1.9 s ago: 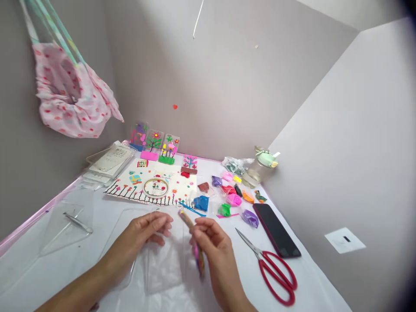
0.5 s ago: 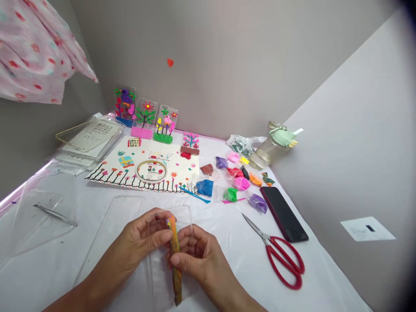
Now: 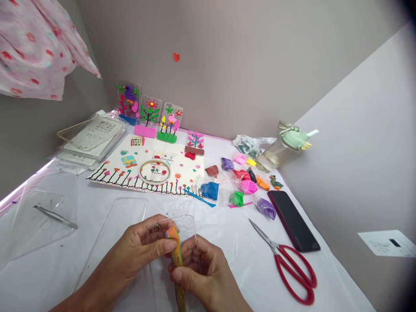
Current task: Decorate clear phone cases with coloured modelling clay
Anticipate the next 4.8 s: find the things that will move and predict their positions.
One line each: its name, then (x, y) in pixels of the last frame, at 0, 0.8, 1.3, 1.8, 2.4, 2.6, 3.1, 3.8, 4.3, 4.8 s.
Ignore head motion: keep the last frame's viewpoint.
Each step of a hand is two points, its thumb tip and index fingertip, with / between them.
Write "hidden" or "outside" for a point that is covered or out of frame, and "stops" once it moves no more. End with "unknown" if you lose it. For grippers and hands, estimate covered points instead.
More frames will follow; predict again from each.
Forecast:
multicoloured marbled clay piece: (177, 264) (185, 271) (188, 285) (194, 291) (188, 277) (184, 280) (186, 280) (187, 284) (194, 282) (183, 260)
clear phone case: (174, 263) (181, 273) (184, 283) (189, 287) (185, 281) (182, 283) (182, 284) (185, 285) (187, 285) (178, 269)
left hand: (177, 237)/(175, 233) (187, 253)/(180, 259) (188, 253)/(183, 262) (194, 266)/(184, 271) (187, 247)/(183, 252) (187, 245)/(180, 257) (187, 247)/(183, 256) (183, 243)/(176, 259) (181, 265)/(173, 252) (174, 238)/(168, 243)
right hand: (167, 281)/(180, 264) (176, 275)/(188, 273) (183, 262)/(182, 272) (184, 263)/(191, 265) (200, 241)/(190, 256) (195, 242)/(191, 262) (195, 243)/(191, 261) (193, 244)/(191, 263) (181, 269)/(194, 276) (187, 290)/(195, 272)

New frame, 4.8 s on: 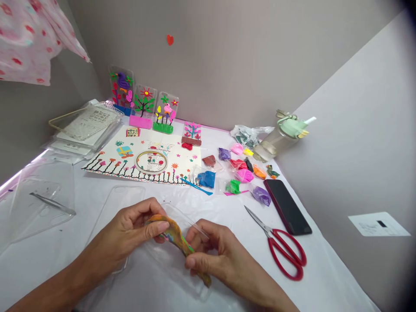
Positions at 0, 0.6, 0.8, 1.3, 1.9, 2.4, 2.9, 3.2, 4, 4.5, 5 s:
multicoloured marbled clay piece: (178, 240) (181, 215) (181, 215) (183, 219) (183, 224) (184, 217) (188, 217) (187, 218) (187, 219) (184, 220) (182, 224)
clear phone case: (175, 250) (183, 217) (187, 217) (187, 220) (186, 222) (186, 221) (189, 218) (190, 216) (189, 218) (188, 220) (186, 223)
right hand: (180, 265)/(190, 251) (213, 234)/(199, 207) (198, 230)/(192, 216) (202, 225)/(201, 216) (199, 229)/(200, 220) (202, 218)/(192, 210) (206, 217)/(195, 207) (204, 216)/(193, 209) (203, 216)/(192, 210) (201, 219)/(190, 213) (198, 223)/(187, 215)

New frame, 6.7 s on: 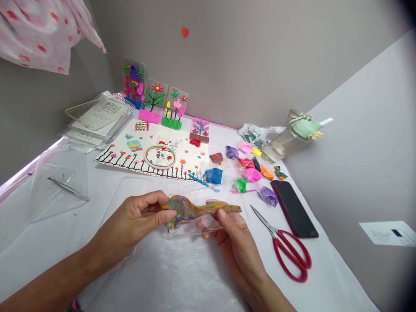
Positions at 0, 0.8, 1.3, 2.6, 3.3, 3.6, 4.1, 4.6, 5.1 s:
multicoloured marbled clay piece: (196, 211) (196, 213) (194, 213) (191, 224) (188, 225) (188, 228) (190, 224) (188, 227) (187, 229)
clear phone case: (201, 215) (200, 217) (200, 217) (197, 222) (195, 223) (194, 225) (197, 222) (195, 224) (191, 227)
left hand: (177, 211)/(172, 218) (177, 209)/(173, 221) (158, 185)/(178, 207) (181, 217)/(177, 224) (185, 239)/(182, 230) (185, 229)/(176, 239) (183, 221)/(173, 234) (184, 222)/(176, 234) (189, 231)/(182, 239)
right hand: (218, 207)/(205, 204) (217, 208)/(204, 205) (217, 209)/(204, 205) (209, 217)/(198, 214) (203, 223)/(193, 218) (197, 229)/(187, 224) (199, 226)/(191, 222) (196, 229)/(188, 225) (190, 237)/(187, 225)

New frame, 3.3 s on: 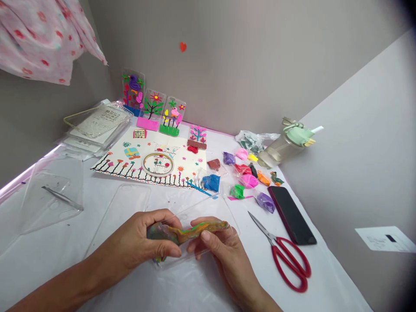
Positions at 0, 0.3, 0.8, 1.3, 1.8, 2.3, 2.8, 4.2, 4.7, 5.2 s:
multicoloured marbled clay piece: (185, 234) (184, 237) (186, 233) (185, 236) (183, 238) (183, 238) (179, 234) (181, 225) stops
clear phone case: (192, 231) (191, 234) (194, 230) (192, 233) (188, 236) (187, 236) (183, 236) (186, 233) (188, 228) (188, 227)
left hand: (181, 249)/(179, 239) (181, 238)/(173, 248) (179, 230)/(170, 243) (180, 231)/(172, 244) (186, 240)/(178, 248) (184, 239)/(179, 240) (181, 229)/(174, 243) (180, 231)/(174, 234) (178, 220)/(172, 235) (169, 204)/(177, 227)
right hand: (200, 231)/(189, 227) (193, 238)/(184, 232) (196, 235)/(187, 231) (193, 238)/(185, 233) (186, 246)/(183, 234) (186, 244)/(183, 237) (189, 237)/(187, 242) (199, 228)/(190, 234) (200, 228)/(191, 231) (202, 224)/(194, 228)

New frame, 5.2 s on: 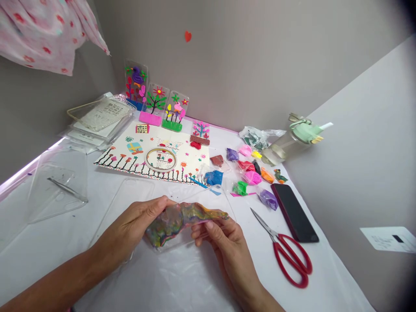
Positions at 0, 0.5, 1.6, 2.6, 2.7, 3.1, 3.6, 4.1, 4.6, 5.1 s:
multicoloured marbled clay piece: (185, 216) (190, 209) (189, 208) (190, 206) (190, 206) (194, 214) stops
clear phone case: (191, 221) (195, 217) (194, 217) (195, 216) (195, 216) (199, 222) stops
left hand: (173, 198)/(180, 221) (176, 205)/(172, 225) (182, 217)/(180, 193) (170, 201)/(167, 197) (169, 202)/(167, 198) (172, 206)/(174, 206) (173, 207)/(172, 206) (172, 205)/(170, 202) (169, 206)/(169, 208) (174, 208)/(179, 204)

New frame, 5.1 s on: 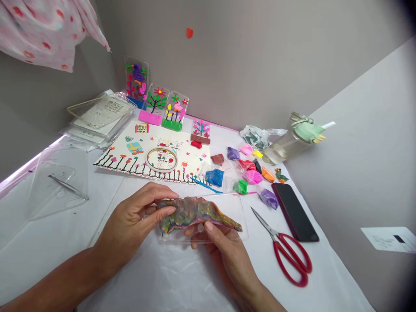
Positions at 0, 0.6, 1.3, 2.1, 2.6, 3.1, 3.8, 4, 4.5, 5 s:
multicoloured marbled clay piece: (196, 211) (196, 211) (193, 221) (192, 218) (193, 218) (194, 213) (202, 202) (201, 203) (198, 207) (198, 208)
left hand: (175, 206)/(180, 202) (173, 207)/(181, 196) (178, 206)/(177, 214) (175, 210)/(180, 205) (175, 210)/(188, 204) (172, 199)/(181, 188) (179, 206)/(180, 202) (181, 215)/(177, 213) (176, 203)/(174, 212) (171, 196)/(169, 218)
right hand: (205, 221)/(194, 215) (206, 219)/(195, 216) (197, 231)/(185, 219) (197, 227)/(185, 227) (199, 227)/(185, 228) (203, 221)/(191, 224) (217, 208)/(209, 208) (217, 209)/(208, 209) (212, 214)/(202, 215) (212, 214)/(199, 220)

